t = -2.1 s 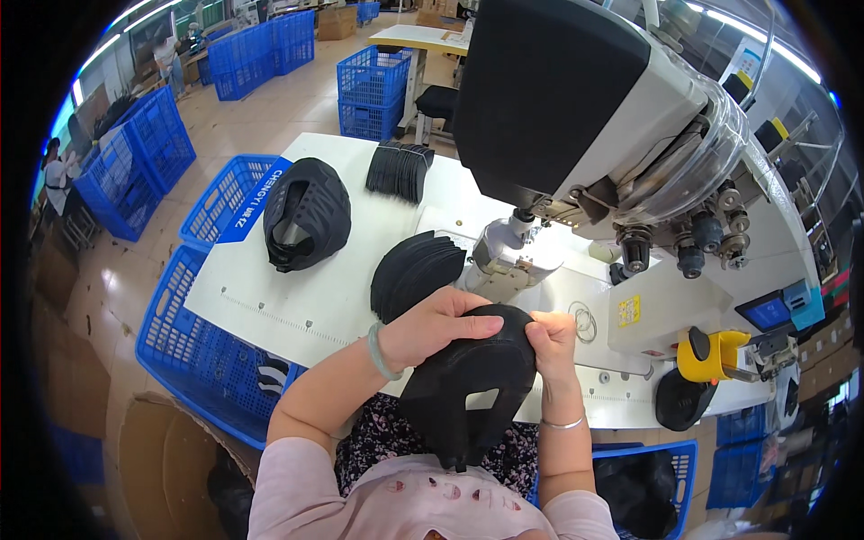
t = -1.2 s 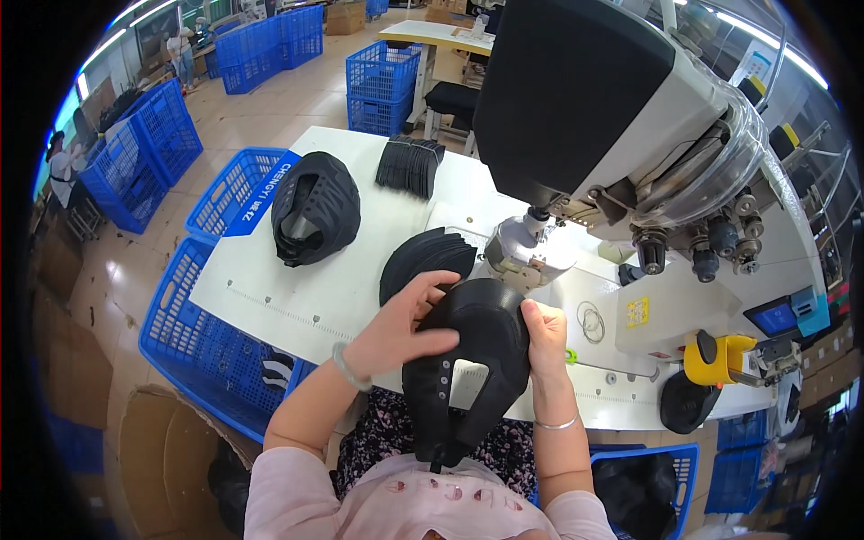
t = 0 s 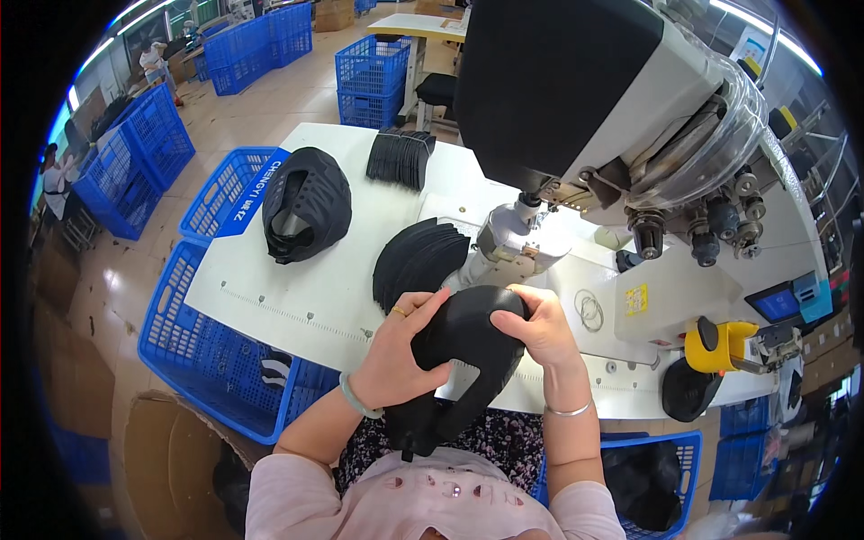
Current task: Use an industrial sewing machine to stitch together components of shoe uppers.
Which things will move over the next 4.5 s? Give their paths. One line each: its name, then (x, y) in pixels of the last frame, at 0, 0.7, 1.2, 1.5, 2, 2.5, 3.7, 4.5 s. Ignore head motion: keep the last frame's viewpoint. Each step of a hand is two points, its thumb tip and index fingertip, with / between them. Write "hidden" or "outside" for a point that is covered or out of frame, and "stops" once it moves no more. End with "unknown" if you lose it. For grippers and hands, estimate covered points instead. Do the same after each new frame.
black shoe upper: (459, 354) (464, 356) (466, 356) (465, 357) (455, 353) (374, 325) (419, 391) (396, 388)
left hand: (447, 367)/(450, 289) (448, 366)/(447, 287) (445, 367)/(446, 290) (445, 367)/(446, 290) (436, 361)/(432, 285) (393, 320)/(459, 327) (439, 368)/(501, 371) (391, 335)/(435, 328)
right hand: (491, 319)/(489, 311) (499, 326)/(486, 313) (512, 318)/(491, 308) (498, 328)/(485, 313) (526, 298)/(492, 300) (495, 315)/(480, 305) (490, 316)/(478, 324) (496, 329)/(489, 332)

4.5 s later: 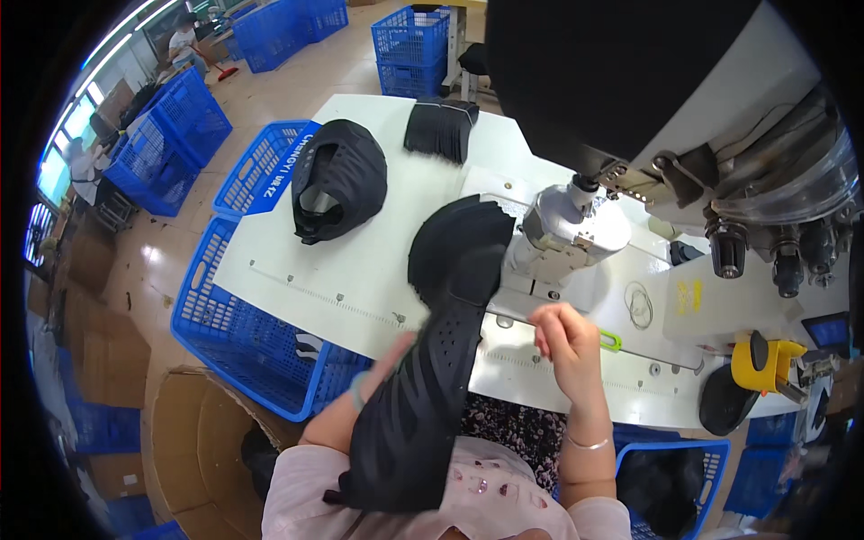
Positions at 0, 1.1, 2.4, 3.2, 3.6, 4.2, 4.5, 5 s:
black shoe upper: (425, 385) (350, 186) (345, 180) stops
black shoe upper: hidden hidden (569, 268) (582, 275) (584, 275) (587, 270) stops
curved black fabric strip: hidden hidden (449, 317) (473, 326) (479, 326) (481, 331) (478, 328) (472, 324)
left hand: (426, 323)/(476, 316) (336, 133)/(325, 106) (506, 264)/(525, 203) (543, 274)/(568, 250) (549, 269)/(571, 246) (546, 269)/(568, 247) (543, 260)/(568, 241) (540, 266)/(568, 249)
right hand: (541, 321)/(533, 323) (748, 410)/(749, 416) (611, 310)/(589, 276) (626, 316)/(602, 272) (630, 312)/(604, 269) (633, 307)/(606, 265) (619, 304)/(588, 267) (618, 307)/(591, 259)

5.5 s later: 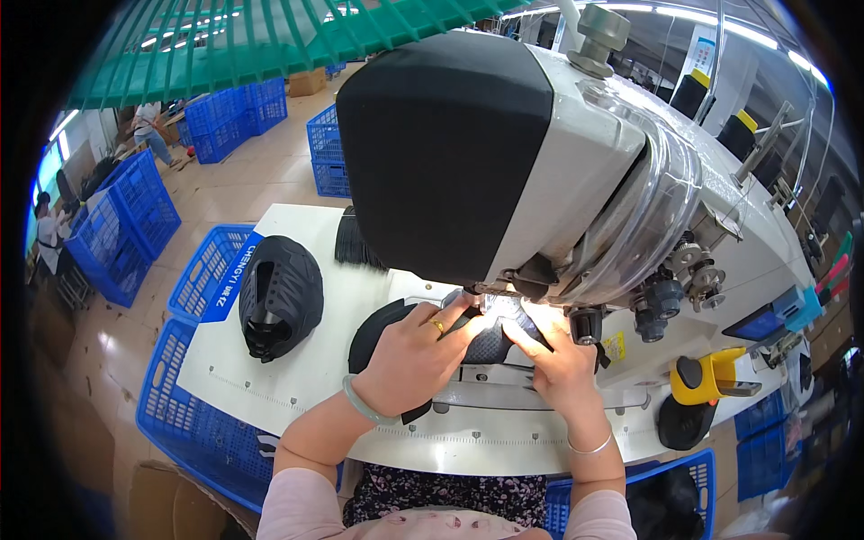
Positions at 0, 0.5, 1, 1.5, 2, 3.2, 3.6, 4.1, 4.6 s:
black shoe upper: (497, 340) (498, 340) (501, 334) (500, 334) (499, 333) (507, 322) (508, 323) (509, 318) (509, 315)
curved black fabric strip: (417, 408) (422, 399) (426, 397) (443, 383) (461, 377) (484, 355) (497, 369) (500, 359) (493, 351)
left hand: (460, 347)/(480, 323) (456, 345)/(471, 324) (458, 345)/(472, 324) (446, 355)/(469, 321) (429, 360)/(470, 337) (461, 335)/(473, 319) (457, 358)/(474, 338) (454, 348)/(479, 325) (460, 336)/(474, 317)
right hand: (538, 359)/(506, 327) (526, 358)/(503, 334) (523, 348)/(505, 333) (531, 335)/(511, 328) (532, 323)/(525, 322) (505, 370)/(495, 353) (500, 376)/(500, 356) (504, 361)/(503, 343) (520, 357)/(498, 343)

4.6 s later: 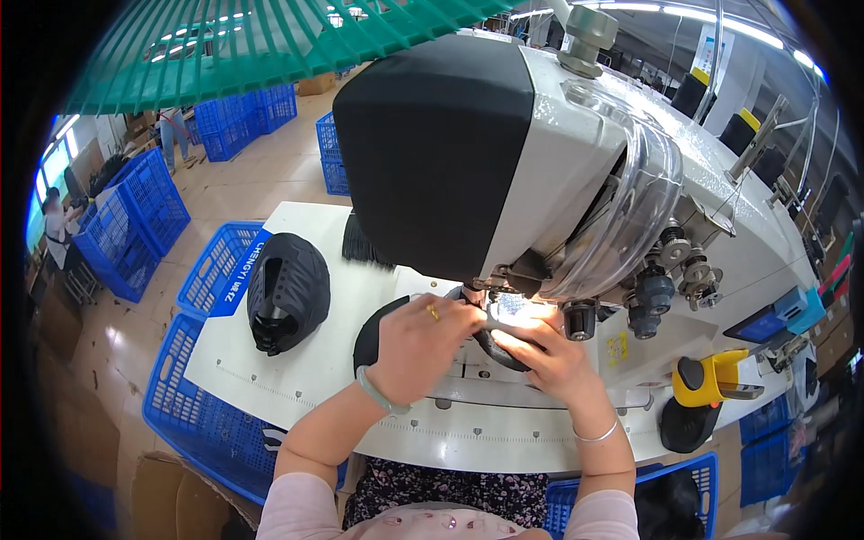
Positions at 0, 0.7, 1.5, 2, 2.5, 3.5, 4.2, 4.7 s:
left hand: (461, 333)/(475, 314) (457, 341)/(481, 320) (457, 347)/(479, 327) (455, 345)/(482, 323) (465, 341)/(477, 324) (459, 339)/(479, 323) (459, 352)/(478, 333) (459, 344)/(483, 327)
right hand: (521, 355)/(499, 340) (508, 358)/(499, 331) (506, 374)/(499, 323) (502, 368)/(495, 327) (500, 365)/(491, 340) stops

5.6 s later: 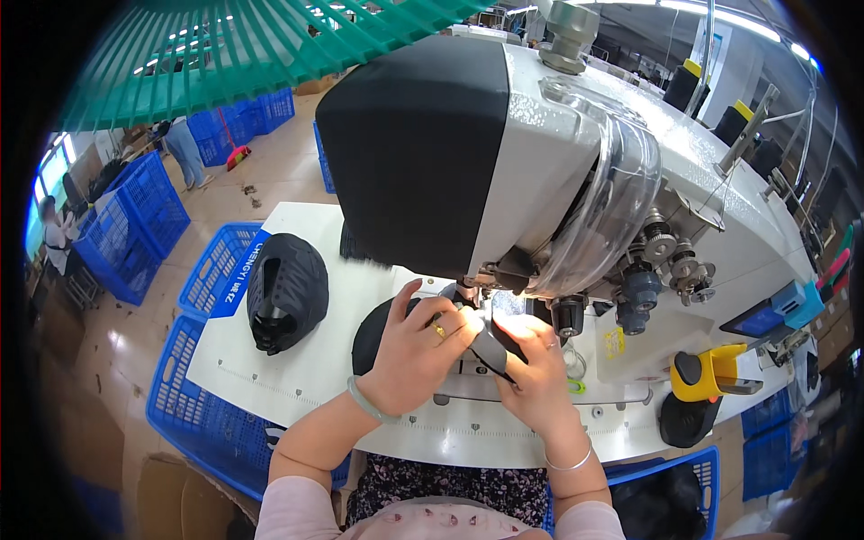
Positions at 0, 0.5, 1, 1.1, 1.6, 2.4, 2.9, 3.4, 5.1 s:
black shoe upper: (510, 310) (513, 310) (514, 307) (515, 307) (513, 307) (513, 308) (513, 312) (508, 311) (529, 334)
curved black fabric strip: (490, 347) (490, 342) (489, 341) (490, 341) (490, 339) (487, 337) (484, 338) (482, 337) (479, 321)
left hand: (453, 346)/(470, 330) (457, 341)/(472, 324) (456, 335)/(479, 316) (456, 337)/(478, 319) (458, 321)/(470, 312) (458, 339)/(474, 319) stops
right hand: (498, 369)/(486, 347) (497, 362)/(486, 339) (493, 360)/(486, 336) (493, 361)/(487, 337) (486, 361)/(483, 338) (496, 361)/(490, 341) (494, 361)/(488, 341) (498, 361)/(490, 338) (491, 351)/(498, 313)

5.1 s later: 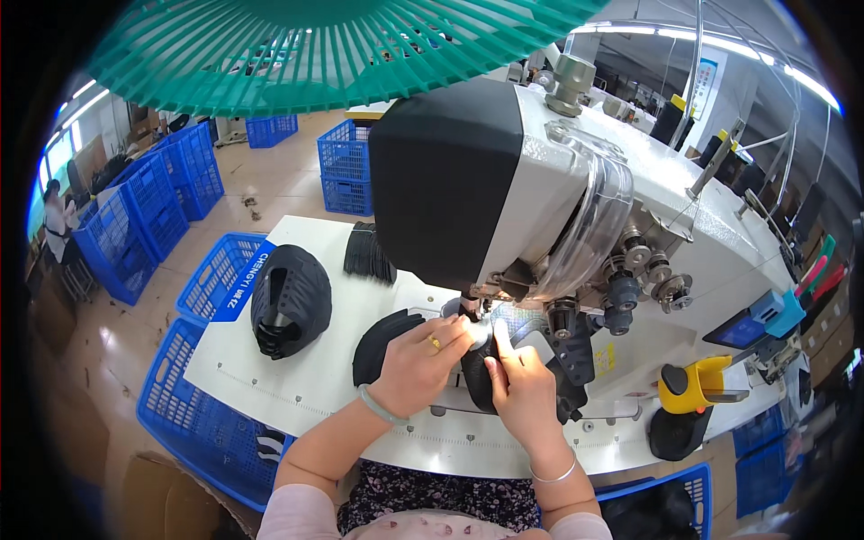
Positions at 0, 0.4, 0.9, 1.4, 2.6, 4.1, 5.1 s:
black shoe upper: (524, 348) (521, 345) (521, 348) (518, 343) (507, 348) (487, 326) (373, 231)
left hand: (454, 348)/(469, 334) (451, 341)/(467, 329) (458, 338)/(469, 328) (450, 333)/(466, 322) (461, 335)/(470, 323) (463, 356)/(478, 326) (361, 202)/(366, 189)
right hand: (488, 365)/(495, 328) (493, 356)/(501, 322) (495, 356)/(497, 350) (491, 353)/(495, 331) (509, 336)/(505, 319) (512, 340)/(501, 314) (521, 339)/(518, 324)

